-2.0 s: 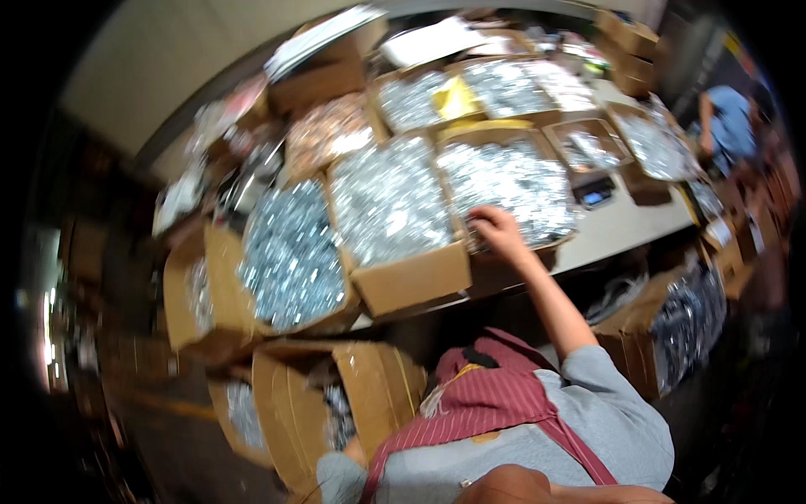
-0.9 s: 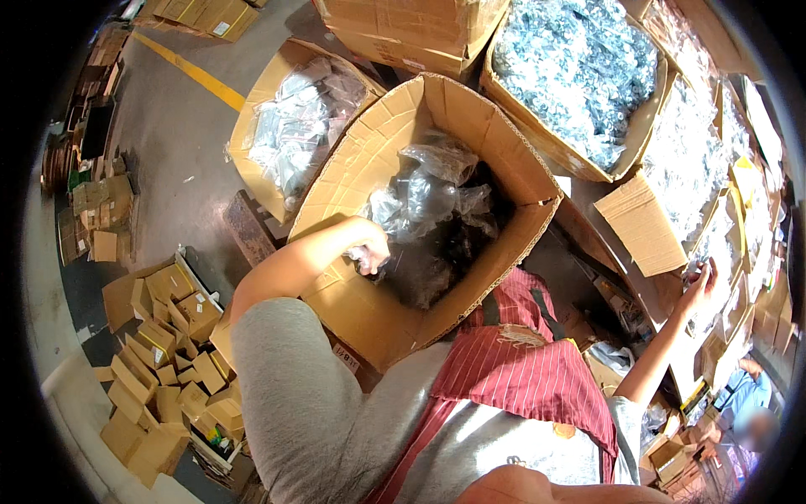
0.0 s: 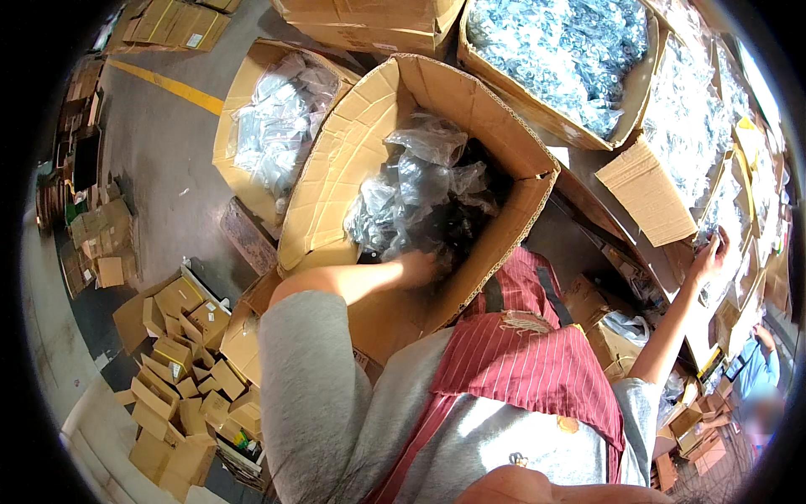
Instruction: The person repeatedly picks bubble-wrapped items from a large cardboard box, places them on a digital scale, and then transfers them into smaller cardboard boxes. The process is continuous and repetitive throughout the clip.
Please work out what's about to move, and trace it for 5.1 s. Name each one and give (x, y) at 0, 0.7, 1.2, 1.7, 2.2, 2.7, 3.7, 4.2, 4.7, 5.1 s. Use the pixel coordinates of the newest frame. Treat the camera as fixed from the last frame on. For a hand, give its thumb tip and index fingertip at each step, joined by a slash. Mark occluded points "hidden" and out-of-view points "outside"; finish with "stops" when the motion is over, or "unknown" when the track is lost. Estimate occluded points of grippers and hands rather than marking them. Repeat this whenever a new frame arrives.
black metal legs in clear plastic bags: hidden (416, 256) (402, 248) (396, 253) (391, 232) (425, 224) (699, 334) (711, 293) (705, 279) (712, 285)
clear packet of silver hardware: (743, 275) (743, 275) (743, 275) (743, 275) (743, 275) (743, 275) (743, 275) (743, 275) (734, 261) (748, 278)
left hand: (425, 274)/(428, 268) (395, 256)/(395, 244) (445, 269)/(446, 253) (443, 267)/(449, 252) (366, 229)/(388, 227) (411, 207)/(408, 181) (693, 346)/(707, 319) (709, 306)/(713, 281) (708, 285)/(707, 264) (714, 289)/(716, 266)
right hand: (717, 236)/(719, 228) (715, 236)/(719, 229) (718, 238)/(721, 231) (720, 237)/(728, 239) (715, 235)/(720, 232) (711, 235)/(718, 230) (704, 348)/(709, 336) (743, 316)/(746, 311) (731, 264)/(732, 261) (753, 282)/(753, 274)

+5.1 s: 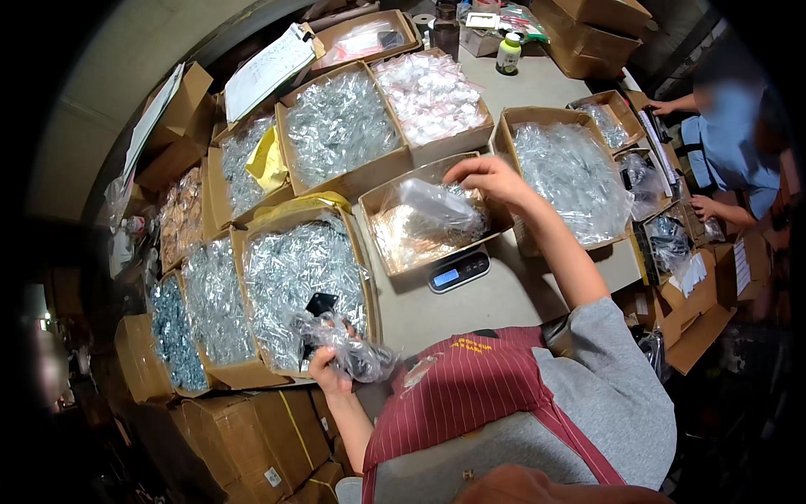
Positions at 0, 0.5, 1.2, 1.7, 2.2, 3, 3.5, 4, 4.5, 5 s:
black metal legs in clear plastic bags: (343, 341) (320, 338) (322, 335) (326, 336) (336, 327) (366, 295) (365, 291) (371, 316) stops
small shallow cardboard box: (435, 217) (435, 217) (435, 217) (435, 217) (435, 217) (435, 217) (435, 217) (428, 215) (431, 215) (496, 210)
clear packet of silver hardware: (437, 204) (417, 207) (417, 207) (417, 207) (417, 207) (417, 207) (417, 207) (417, 207) (417, 203) (467, 187)
left hand: (327, 355)/(330, 322) (317, 362)/(309, 319) (321, 354)/(303, 297) (327, 354)/(311, 303) (341, 343)/(329, 293) (378, 307)/(373, 262) (373, 298)/(369, 280) (375, 317)/(369, 297) (374, 317)/(370, 285) (364, 317)/(355, 277)
right hand: (463, 182)/(449, 180) (561, 208)/(551, 193) (566, 222)/(555, 207) (552, 220)/(540, 210) (545, 222)/(534, 215) (549, 216)/(539, 210) (545, 225)/(531, 210) (488, 198)/(484, 206) (501, 227)/(489, 223) (570, 249)/(548, 229)

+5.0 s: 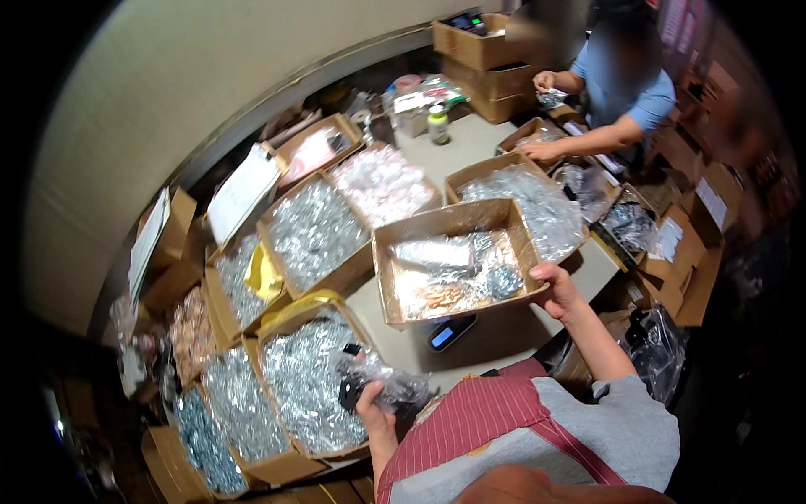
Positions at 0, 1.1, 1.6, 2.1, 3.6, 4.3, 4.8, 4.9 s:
black metal legs in clear plastic bags: (382, 382) (369, 381) (372, 381) (370, 383) (513, 146) (535, 147) stops
small shallow cardboard box: (458, 262) (509, 247) (509, 239) (514, 234) (614, 108) (631, 161) (424, 264) (416, 279)
clear packet of silver hardware: (433, 253) (491, 235) (492, 227) (496, 222) hidden hidden hidden hidden
left hand: (379, 386)/(364, 356) (369, 380)/(356, 354) (369, 380)/(355, 353) (367, 382)/(350, 356) (521, 150)/(514, 139) (524, 152)/(526, 137) (262, 360)/(252, 357) (248, 395)/(239, 393)
right hand: (535, 272)/(514, 264) (563, 275)/(550, 262) (560, 269)/(545, 255) (565, 259)/(549, 249) (638, 142)/(654, 131) (671, 199)/(671, 189) (487, 237)/(473, 219) (470, 250)/(460, 233)

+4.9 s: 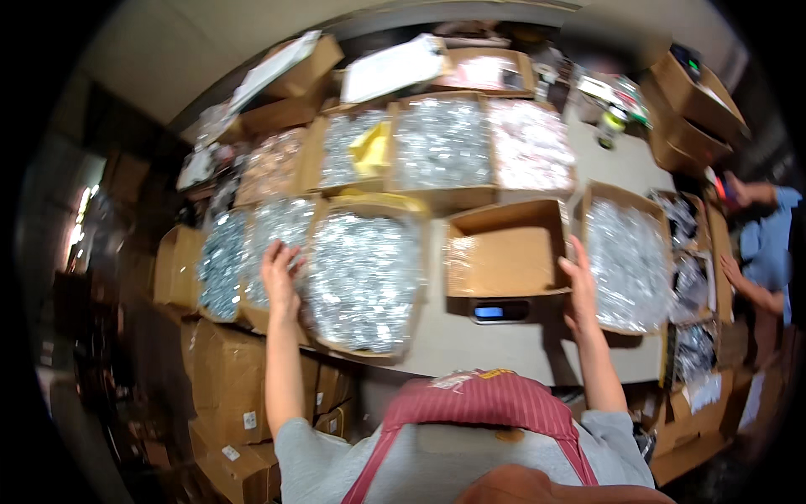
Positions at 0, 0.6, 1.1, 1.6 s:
small clear packet of tan pieces: hidden (270, 163) (307, 136) (334, 127)
left hand: (290, 246)/(282, 238) (282, 169)/(263, 158) (312, 135)/(311, 126) (338, 122)/(341, 125)
right hand: (570, 262)/(571, 239) (581, 329)/(575, 325) (558, 348)/(560, 348) (545, 356)/(548, 353)

